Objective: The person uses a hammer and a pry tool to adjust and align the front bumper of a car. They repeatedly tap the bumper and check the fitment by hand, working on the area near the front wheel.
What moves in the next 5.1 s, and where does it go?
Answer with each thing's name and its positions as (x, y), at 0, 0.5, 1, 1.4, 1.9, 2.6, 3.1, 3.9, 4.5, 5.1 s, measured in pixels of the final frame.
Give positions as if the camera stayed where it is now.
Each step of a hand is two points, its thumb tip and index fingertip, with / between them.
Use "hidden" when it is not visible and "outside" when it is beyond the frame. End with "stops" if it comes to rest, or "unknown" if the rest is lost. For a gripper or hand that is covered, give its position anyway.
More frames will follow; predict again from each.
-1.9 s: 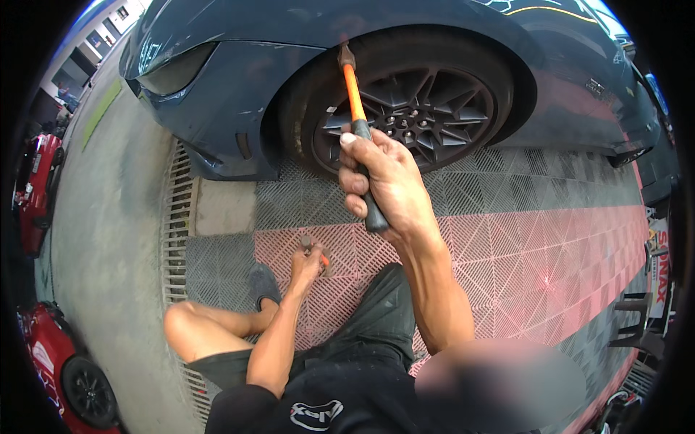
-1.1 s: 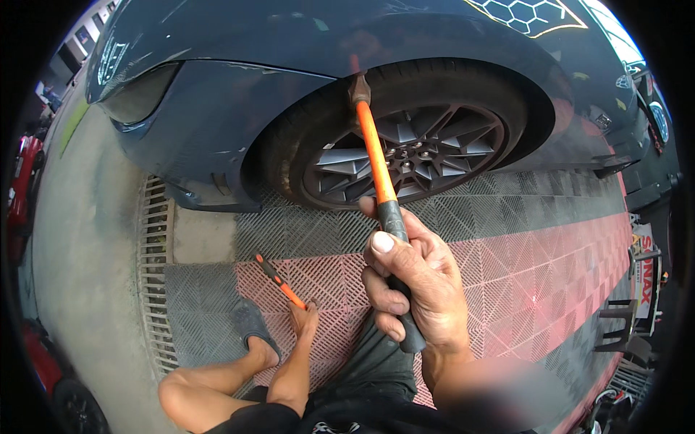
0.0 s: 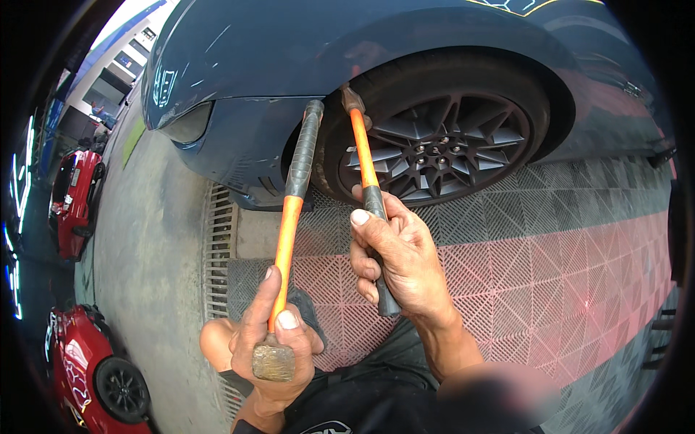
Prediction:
pointed pick hammer with orange and black handle: (368, 179) (363, 183) (357, 190) (351, 198) (354, 201) (354, 205) (350, 207) (345, 212) (354, 201) (371, 187)
double-faced hammer with orange and black handle: (289, 228) (305, 217) (325, 203) (326, 206) (328, 203) (326, 206) (322, 208) (319, 212) (323, 206) (324, 206)
left hand: (283, 317)/(265, 270) (297, 309)/(279, 266) (334, 313)/(326, 263) (345, 311)/(349, 280) (358, 304)/(358, 283) (353, 311)/(360, 288) (352, 311)/(355, 288) (359, 310)/(359, 292) (354, 308)/(354, 286) (336, 306)/(348, 285)
right hand: (358, 215)/(350, 196) (357, 214)/(348, 197) (365, 214)/(349, 189) (361, 223)/(345, 209) (356, 231)/(343, 210) (371, 236)/(362, 226) (366, 240)/(357, 230) (364, 241)/(354, 233) (360, 238)/(356, 229) (373, 221)/(365, 211)

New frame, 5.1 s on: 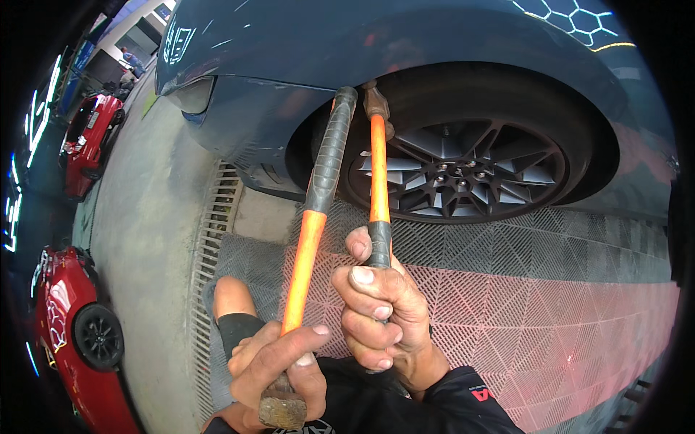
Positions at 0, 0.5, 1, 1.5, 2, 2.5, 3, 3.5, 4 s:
pointed pick hammer with orange and black handle: (379, 204) (385, 202) (379, 283) (449, 370) (420, 396) (383, 371) (299, 299) (299, 299) hidden
double-faced hammer with orange and black handle: (307, 241) (302, 248) (320, 293) (368, 294) (363, 291) (354, 290) stops
left hand: (302, 350)/(319, 334) (292, 345)/(308, 321) (318, 320)/(323, 312) (361, 323)/(368, 312) (361, 301)/(368, 296) (339, 259)/(347, 245) stops
right hand: (365, 265)/(360, 249) (367, 265)/(361, 249) (380, 309)/(370, 309) (450, 363)/(446, 366) (443, 390)/(447, 395) (474, 300)/(495, 293) (453, 132)/(480, 121) (563, 74)/(602, 85) (289, 118)/(357, 104)

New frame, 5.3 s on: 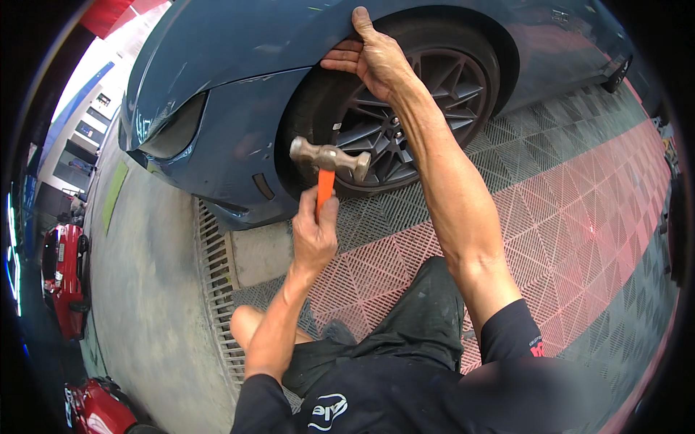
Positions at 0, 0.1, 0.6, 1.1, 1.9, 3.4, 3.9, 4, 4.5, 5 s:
double-faced hammer with orange and black handle: (325, 193) (326, 165) (318, 104) (320, 113) (343, 137) (352, 182) (365, 284) (369, 286) (364, 283) (364, 283)
left hand: (329, 199)/(327, 192) (330, 171)/(329, 164) (322, 112)/(321, 126) (324, 118)/(322, 126) (355, 142)/(338, 147) (366, 188)/(346, 191) (367, 283)/(358, 285) (371, 288)/(364, 286) (352, 246)/(355, 242) (326, 268)/(307, 252)
right hand: (361, 6)/(333, 30) (364, 9)/(334, 31) (364, 11)/(337, 35) (365, 10)/(335, 36) (363, 9)/(334, 37) (364, 11)/(337, 33) (327, 69)/(310, 78) (331, 69)/(313, 76) (339, 73)/(322, 85) (418, 68)/(431, 63)

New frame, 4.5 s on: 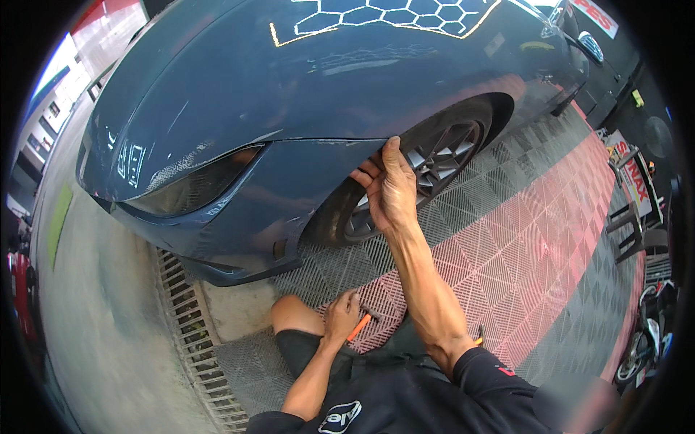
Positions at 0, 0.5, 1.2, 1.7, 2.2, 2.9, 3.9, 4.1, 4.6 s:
left hand: (356, 297)/(354, 291) (323, 319)/(297, 304) (318, 315)/(296, 304) (317, 314)/(295, 305) (317, 311)/(295, 299) (263, 187)/(231, 173) (287, 141)/(203, 95) (288, 138)/(203, 91) (260, 138)/(184, 96)
right hand: (397, 142)/(366, 146) (471, 153)/(464, 138) (365, 231)/(376, 209) (425, 196)/(406, 207) (364, 210)/(343, 216) (366, 153)/(334, 157) (365, 139)/(338, 159) (367, 138)/(343, 156) (328, 197)/(312, 190)

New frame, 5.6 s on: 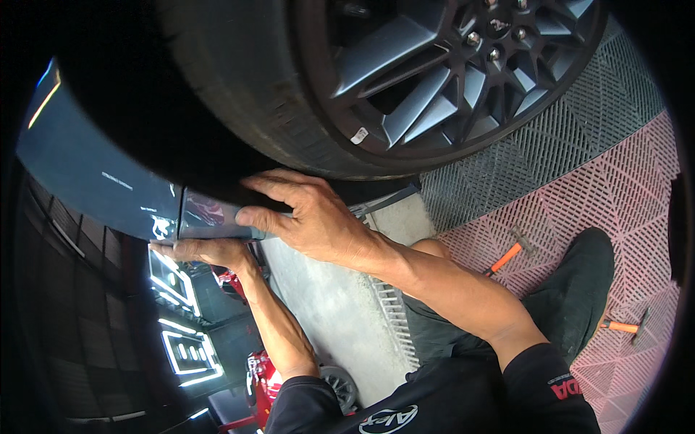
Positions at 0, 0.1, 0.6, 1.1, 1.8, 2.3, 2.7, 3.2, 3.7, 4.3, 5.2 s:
pointed pick hammer with orange and black handle: (619, 325) (619, 325) (619, 325) (619, 325) (619, 325) (619, 325) (619, 325) (627, 328) (626, 403) (270, 432) (480, 373)
double-faced hammer with orange and black handle: (502, 260) (502, 260) (502, 260) (502, 260) (502, 260) (502, 260) (504, 255) (498, 252) (518, 253) (485, 275) (490, 278)
left hand: (175, 252)/(152, 241) (180, 243)/(154, 243) (187, 217)/(158, 225) (197, 205)/(162, 221) (206, 190)/(162, 215) (299, 240)/(264, 234) (506, 266)/(498, 248) (492, 269)/(488, 254) (518, 259)/(509, 251) (499, 271)/(497, 277) (509, 274)/(506, 274)
right hand: (244, 223)/(248, 183) (241, 220)/(247, 184) (240, 192)/(261, 174) (249, 161)/(292, 178) (230, 145)/(321, 113) (530, 180)/(521, 159) (638, 357)/(637, 347) (624, 305)/(622, 302) unknown

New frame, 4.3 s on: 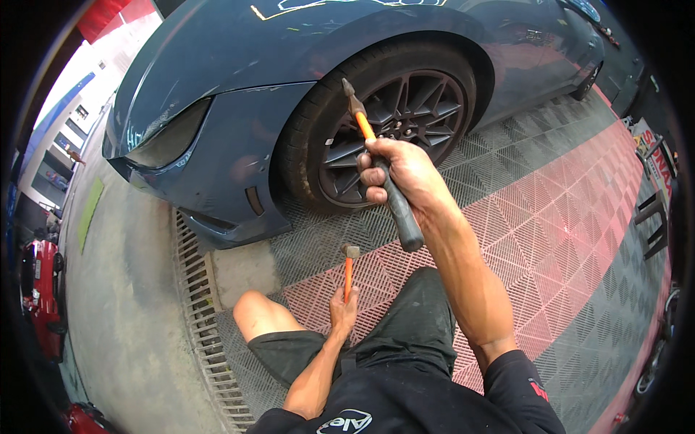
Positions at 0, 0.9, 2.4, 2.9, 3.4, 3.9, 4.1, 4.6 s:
pointed pick hammer with orange and black handle: (377, 155) (409, 202) (481, 353) (456, 337) stops
double-faced hammer with orange and black handle: (347, 284) (357, 267) (345, 212) (378, 188) (365, 103) (355, 100) stops
left hand: (356, 287)/(352, 297) (373, 267)/(368, 274) (350, 233)/(357, 231) (361, 209)/(373, 211) (300, 109)/(315, 89) (287, 95)/(318, 83) stops
right hand: (371, 142)/(368, 150) (442, 197)/(436, 202) (481, 349)/(479, 350) (388, 196)/(388, 184) (354, 120)/(358, 111) (344, 116)/(350, 106) (345, 112)/(351, 103) (353, 115)/(358, 105)

